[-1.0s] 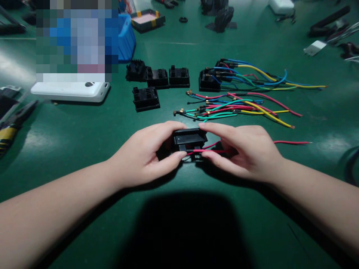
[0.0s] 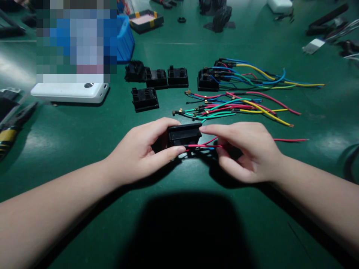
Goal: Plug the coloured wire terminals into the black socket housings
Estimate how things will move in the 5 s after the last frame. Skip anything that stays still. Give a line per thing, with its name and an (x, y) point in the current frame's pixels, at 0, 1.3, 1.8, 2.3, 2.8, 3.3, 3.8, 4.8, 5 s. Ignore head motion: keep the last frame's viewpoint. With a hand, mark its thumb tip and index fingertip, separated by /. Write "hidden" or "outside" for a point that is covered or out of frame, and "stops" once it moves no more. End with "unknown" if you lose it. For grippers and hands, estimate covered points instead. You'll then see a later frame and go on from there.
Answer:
black socket housing with wires: (185, 137) (191, 151) (190, 143) (188, 142) (186, 142) (188, 147) (186, 148) (183, 157) (183, 158)
red wire with terminal: (277, 140) (225, 113) (248, 115) (262, 117) (206, 146) (207, 143) (203, 147) (217, 152) (216, 152)
green wire with terminal: (213, 117) (213, 117) (213, 117) (213, 117) (213, 117) (213, 117) (213, 117) (203, 125) (203, 125)
left hand: (185, 151)/(186, 132) (187, 168)/(196, 144) (187, 160)/(190, 136) (185, 155)/(189, 136) (184, 148)/(185, 139) (187, 151)/(184, 146) (183, 150)/(182, 146) (181, 151)/(192, 144) (187, 162)/(194, 148)
right hand: (221, 152)/(201, 134) (216, 155)/(196, 143) (218, 148)/(200, 133) (218, 145)/(205, 134) (217, 151)/(211, 150) (218, 147)/(207, 141) (215, 152)/(204, 148) (215, 128)/(215, 127) (213, 128)/(210, 125)

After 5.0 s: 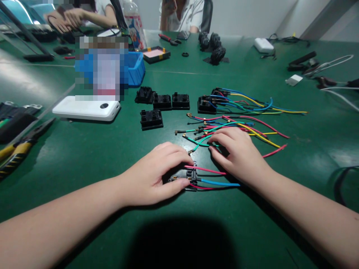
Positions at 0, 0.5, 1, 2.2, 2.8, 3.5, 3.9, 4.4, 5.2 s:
black socket housing with wires: (185, 176) (185, 176) (182, 165) (181, 163) (183, 162) stops
red wire with terminal: (215, 172) (214, 171) (212, 160) (264, 152) (263, 150) (260, 150) stops
green wire with terminal: (203, 145) (207, 141) (207, 156) (205, 153) (204, 153) (198, 154) stops
left hand: (188, 181)/(195, 167) (191, 186)/(195, 167) (188, 172)/(188, 158) (179, 163)/(186, 154) (182, 165)/(186, 157) (183, 166)/(190, 159) stops
right hand: (212, 148)/(209, 145) (218, 146)/(213, 145) (216, 158)/(209, 157) (213, 158)/(209, 158) (213, 157)/(207, 155) (216, 161)/(198, 157) (215, 162)/(199, 157) stops

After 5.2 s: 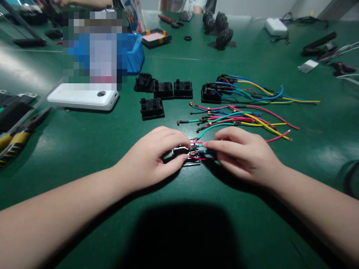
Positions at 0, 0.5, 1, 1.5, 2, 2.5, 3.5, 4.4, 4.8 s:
black socket housing with wires: (187, 152) (188, 152) (188, 153) (188, 153) (193, 160) (193, 159) (193, 160) (191, 160) (189, 159)
red wire with terminal: (270, 140) (270, 141) (269, 141) (268, 141) (266, 141) (265, 141) (264, 141) (262, 141) (261, 141)
green wire with terminal: (201, 146) (201, 147) (201, 147) (200, 148) (200, 154) (199, 153) hidden hidden hidden
left hand: (187, 157)/(192, 149) (187, 157)/(192, 149) (186, 157)/(192, 148) (186, 157)/(192, 146) (190, 167)/(197, 159) (190, 166)/(198, 158) (189, 166)/(200, 158) (190, 165)/(192, 151) (193, 170)/(193, 150)
right hand: (218, 153)/(203, 148) (217, 154)/(203, 147) (217, 155)/(203, 148) (214, 159)/(198, 148) (212, 164)/(204, 159) (213, 163)/(203, 159) (212, 163)/(200, 157) (210, 164)/(197, 156) (211, 164)/(203, 160)

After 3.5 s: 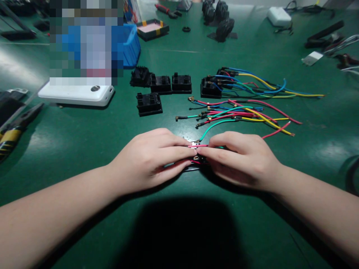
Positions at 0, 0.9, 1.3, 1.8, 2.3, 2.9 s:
left hand: (188, 164)/(199, 155) (189, 162)/(191, 148) stops

